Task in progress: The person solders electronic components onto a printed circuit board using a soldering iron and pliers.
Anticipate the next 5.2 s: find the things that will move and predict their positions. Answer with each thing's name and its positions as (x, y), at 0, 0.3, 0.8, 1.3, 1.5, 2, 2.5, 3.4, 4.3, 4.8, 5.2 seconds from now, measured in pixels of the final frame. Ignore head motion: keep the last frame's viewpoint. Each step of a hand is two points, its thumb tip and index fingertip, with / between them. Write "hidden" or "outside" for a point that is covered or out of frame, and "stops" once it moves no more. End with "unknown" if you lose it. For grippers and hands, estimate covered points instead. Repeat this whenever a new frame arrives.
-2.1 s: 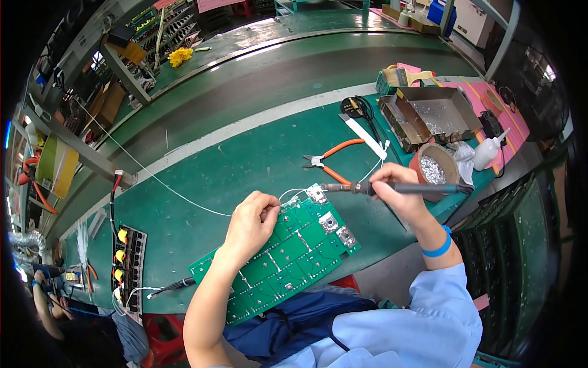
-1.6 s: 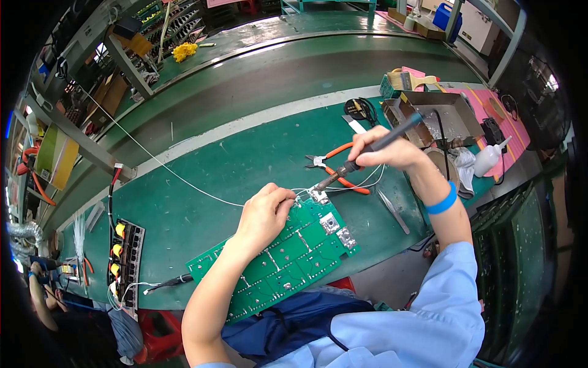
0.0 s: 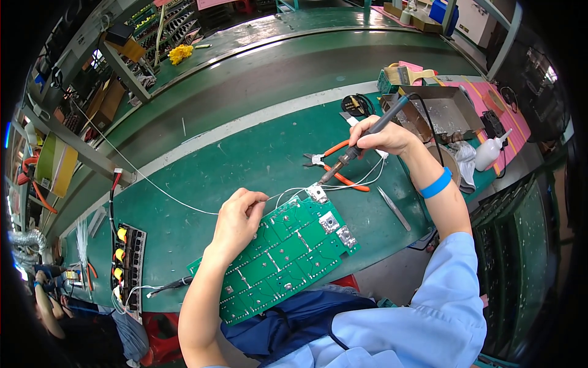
soldering iron: (366, 138) (366, 141) (367, 145) (367, 144) (366, 145) (367, 142) (387, 164) (446, 255) (466, 230) (442, 160) (437, 184)
solder wire: (170, 196) (170, 196) (170, 197) (169, 196) (169, 196) (168, 197) (169, 197) (155, 218) (155, 220) (167, 214) (177, 218)
right hand: (359, 145)/(353, 144) (358, 147)/(352, 146) (361, 147)/(356, 148) (359, 151)/(354, 152) (357, 151)/(351, 153) (358, 157)/(350, 157) (377, 173)/(370, 169) (440, 198)/(441, 193) (463, 141)/(461, 138) (467, 131)/(457, 127) (469, 129)/(457, 126)

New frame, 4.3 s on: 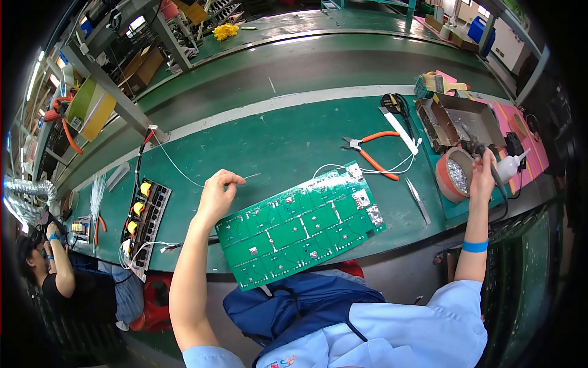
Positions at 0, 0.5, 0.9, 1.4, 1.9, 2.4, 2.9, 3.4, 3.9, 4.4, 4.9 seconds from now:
soldering iron: (490, 167) (470, 139) (474, 148) stops
solder wire: (186, 177) (199, 173) (209, 176) stops
left hand: (233, 185)/(240, 183) (242, 186)/(245, 177) (214, 204)/(215, 196) (205, 226)/(208, 222) (235, 254)/(236, 259) (233, 248)/(234, 262) (231, 239)/(233, 253) (226, 241)/(234, 254) (243, 253)/(236, 256) (241, 251)/(234, 254) (240, 248)/(236, 252)
right hand: (485, 152)/(483, 150) (489, 145)/(480, 140) (491, 145)/(481, 141) (491, 147)/(482, 144) (439, 174)/(435, 170) (359, 242)/(365, 223) (350, 236)/(356, 221) (350, 241)/(356, 226) (349, 243)/(355, 231) stops

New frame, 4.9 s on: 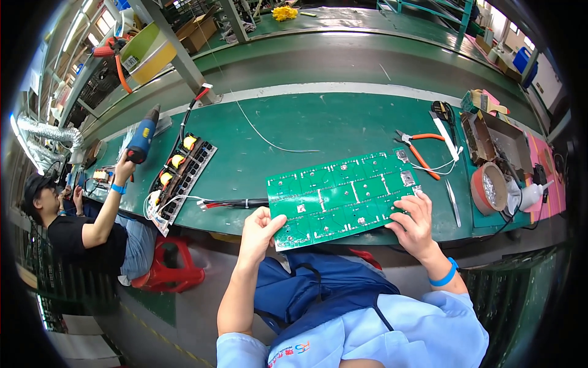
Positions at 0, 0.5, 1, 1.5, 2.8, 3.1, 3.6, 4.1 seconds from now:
left hand: (283, 215)/(277, 219) (265, 205)/(274, 219) (279, 219)/(271, 222) (275, 213)/(271, 217) (284, 213)/(279, 215) (279, 217)/(274, 218) (273, 221)/(267, 223) (269, 224)/(266, 225)
right hand: (387, 226)/(395, 219) (388, 225)/(393, 220) (384, 228)/(389, 223) (392, 228)/(418, 200) (356, 241)/(357, 233) (362, 265)/(369, 259) (380, 259)/(387, 257) (417, 155)/(413, 152)

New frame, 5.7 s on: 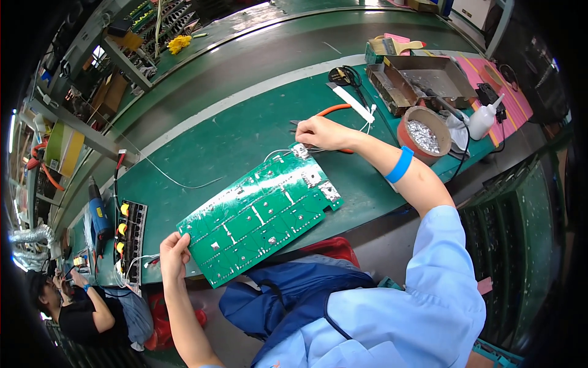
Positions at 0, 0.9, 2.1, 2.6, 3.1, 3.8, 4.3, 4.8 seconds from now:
green circuit board with yellow transformers and cables: (261, 213) (251, 221) (259, 239) (267, 227) (254, 231) (267, 227) stops
metal tweezers: (380, 173) (380, 173) (380, 173) (380, 173) (380, 173) (380, 173) (380, 173) (381, 159)
left hand: (185, 234)/(184, 241) (189, 262)/(186, 260) (206, 276)/(206, 273) (226, 285)/(225, 282) (241, 270)/(218, 236) (227, 271)/(222, 260) (211, 277)/(206, 262) (207, 264)/(209, 250)
right hand: (298, 140)/(300, 145) (338, 139)/(325, 114) (307, 215)/(285, 196) (319, 213)/(297, 200) (395, 145)/(393, 139) (302, 228)/(296, 219) (328, 213)/(324, 202) (391, 166)/(386, 157)

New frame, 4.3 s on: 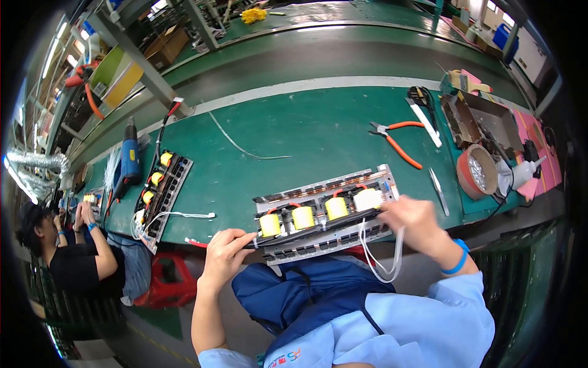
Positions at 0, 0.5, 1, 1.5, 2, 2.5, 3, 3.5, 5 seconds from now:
metal tweezers: (439, 191) (438, 182) stops
left hand: (251, 251)/(252, 234) (253, 236)/(259, 223) (256, 238)/(259, 224) (299, 221)/(288, 198) (202, 197)/(197, 192) (155, 212)/(153, 207) (155, 210)/(151, 208) (153, 216)/(150, 213) (204, 188)/(202, 188)
right hand: (391, 216)/(391, 205) (445, 190)/(443, 181) (434, 189)/(435, 185) (360, 220)/(358, 210) (361, 220)/(363, 212) (365, 220)/(365, 214) (364, 223)/(364, 216) (365, 226)/(366, 217) (358, 224)/(356, 217)

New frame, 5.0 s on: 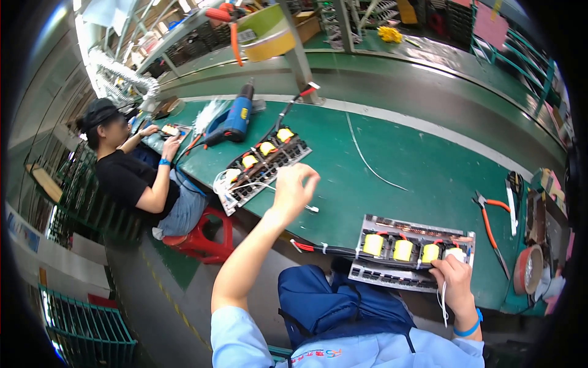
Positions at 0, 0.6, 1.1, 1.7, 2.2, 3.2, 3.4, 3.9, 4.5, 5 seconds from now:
left hand: (318, 180)/(315, 180) (390, 270)/(401, 233) (390, 252)/(399, 225) (394, 251)/(393, 226) (383, 239)/(387, 222) (400, 262)/(404, 256) (402, 268)/(414, 241) (396, 269)/(399, 256) (391, 268)/(399, 258) (357, 264)/(379, 223)
right hand: (433, 272)/(437, 266) (416, 340)/(415, 331) (410, 327)/(412, 316) (420, 303)/(423, 297) (408, 304)/(413, 296) (435, 272)/(440, 264) (422, 298)/(429, 288) (401, 327)/(399, 321) (403, 322)/(399, 315) (423, 330)/(422, 317)

